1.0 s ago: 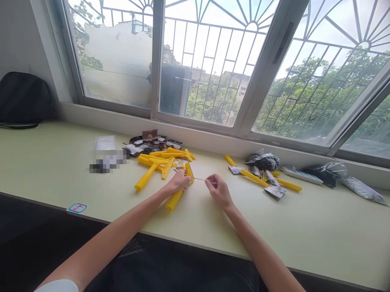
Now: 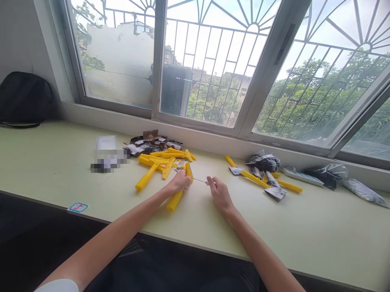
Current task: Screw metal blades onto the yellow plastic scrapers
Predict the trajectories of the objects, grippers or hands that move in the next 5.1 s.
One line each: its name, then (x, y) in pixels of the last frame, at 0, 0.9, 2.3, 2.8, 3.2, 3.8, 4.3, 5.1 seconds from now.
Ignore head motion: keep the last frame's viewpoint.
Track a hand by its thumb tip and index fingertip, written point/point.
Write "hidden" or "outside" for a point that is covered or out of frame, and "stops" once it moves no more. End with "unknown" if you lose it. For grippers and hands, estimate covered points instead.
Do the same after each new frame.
yellow plastic scraper: (180, 191) (180, 191) (174, 180) (177, 187) (179, 191) stops
left hand: (192, 181)/(190, 177) (192, 182)/(190, 178) (188, 170)/(183, 171) (192, 177)/(190, 170) (194, 184)/(195, 170) (194, 183)/(196, 172) (193, 184)/(195, 172) (193, 185)/(193, 169)

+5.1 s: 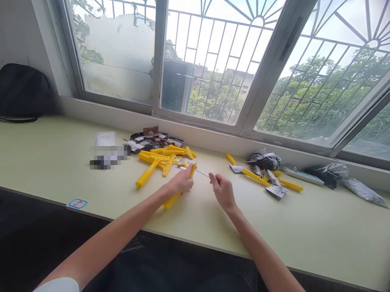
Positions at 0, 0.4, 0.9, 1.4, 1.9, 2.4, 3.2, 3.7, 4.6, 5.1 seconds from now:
small screwdriver: (209, 177) (209, 176) (211, 172) (210, 175) (209, 177) (210, 177) (208, 175) (208, 174) (220, 181) (250, 187)
yellow plastic scraper: (180, 188) (181, 188) (181, 188) (181, 188) (180, 188) (180, 188) (181, 189) (181, 189) (173, 170) (171, 176)
left hand: (194, 182)/(194, 166) (194, 182)/(194, 167) (195, 182)/(196, 169) (193, 180)/(193, 166) (193, 180)/(193, 164) (193, 180)/(194, 166) (193, 179)/(191, 165) (194, 179)/(191, 166) (190, 167)/(187, 160) (218, 185)/(220, 179)
right hand: (211, 173)/(212, 184) (212, 173)/(212, 182) (213, 171)/(213, 175) (214, 171)/(210, 179) (211, 173)/(211, 184) (213, 173)/(211, 180) (209, 175)/(209, 177) (209, 175)/(208, 175) (214, 184)/(214, 181) (255, 198)/(249, 191)

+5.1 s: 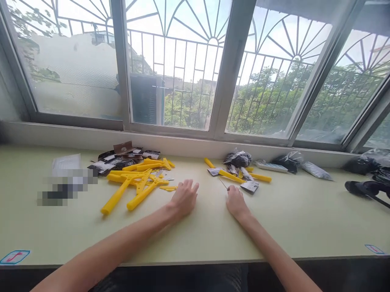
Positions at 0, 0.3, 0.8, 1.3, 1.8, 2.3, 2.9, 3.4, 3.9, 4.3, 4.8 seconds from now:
small screwdriver: (227, 188) (264, 193) (259, 193) (204, 187) (201, 188) (210, 188) (219, 179) (218, 182) (210, 186) (207, 187) (199, 184)
yellow plastic scraper: (235, 178) (235, 178) (223, 189) (181, 201) (183, 202) (192, 194) (194, 182) (193, 183) (185, 193) (187, 203) (169, 205)
printed cardboard sleeve: (250, 187) (250, 187) (239, 187) (198, 195) (194, 198) (188, 194) (184, 185) (173, 169) hidden hidden hidden
left hand: (196, 194)/(197, 187) (228, 183)/(236, 177) (224, 193)/(228, 191) (194, 210)/(189, 189) (196, 207)/(187, 188) (178, 200)/(182, 197) (171, 186)/(172, 176) (163, 170)/(163, 169) (164, 180)/(159, 174) (197, 204)/(198, 183) (185, 185)/(181, 189)
right hand: (233, 198)/(227, 193) (264, 197)/(262, 196) (251, 193)/(254, 201) (203, 189)/(208, 197) (200, 194)/(202, 198) (201, 189)/(210, 196) (209, 182)/(218, 189) (208, 184)/(217, 191) (201, 189)/(208, 198) (201, 188)/(202, 199) (203, 187)/(200, 189)

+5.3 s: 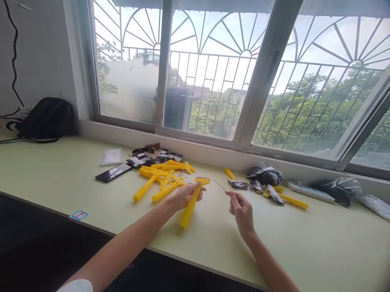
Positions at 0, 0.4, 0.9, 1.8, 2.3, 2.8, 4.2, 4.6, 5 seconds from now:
small screwdriver: (224, 190) (229, 202) (222, 205) (215, 202) (213, 197) (216, 196) stops
yellow plastic scraper: (193, 203) (195, 212) (194, 212) (192, 210) (192, 206) stops
left hand: (201, 182)/(203, 187) (210, 200)/(208, 194) (209, 201)/(207, 190) (205, 197)/(205, 187) (202, 195)/(201, 184) (202, 196)/(202, 185) (199, 187)/(202, 185) stops
right hand: (231, 192)/(226, 195) (233, 203)/(231, 206) (226, 203)/(222, 208) (218, 200)/(219, 211) (213, 193)/(215, 201) (221, 189)/(218, 198) (216, 192)/(219, 200) (215, 193)/(218, 197) (215, 193)/(217, 196)

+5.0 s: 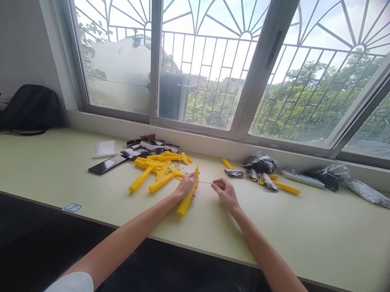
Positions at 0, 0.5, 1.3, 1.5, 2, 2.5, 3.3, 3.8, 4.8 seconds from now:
left hand: (197, 175)/(199, 173) (196, 175)/(199, 176) (198, 173)/(198, 181) stops

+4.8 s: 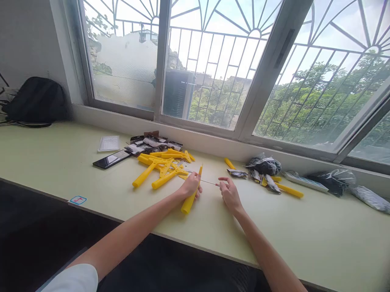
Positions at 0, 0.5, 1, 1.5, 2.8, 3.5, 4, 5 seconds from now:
right hand: (221, 179)/(218, 181) (221, 179)/(219, 178) (219, 180)/(217, 187) (216, 180)/(220, 183) (216, 185)/(218, 185) (215, 180)/(217, 188) (215, 180)/(217, 190) (215, 181)/(215, 183)

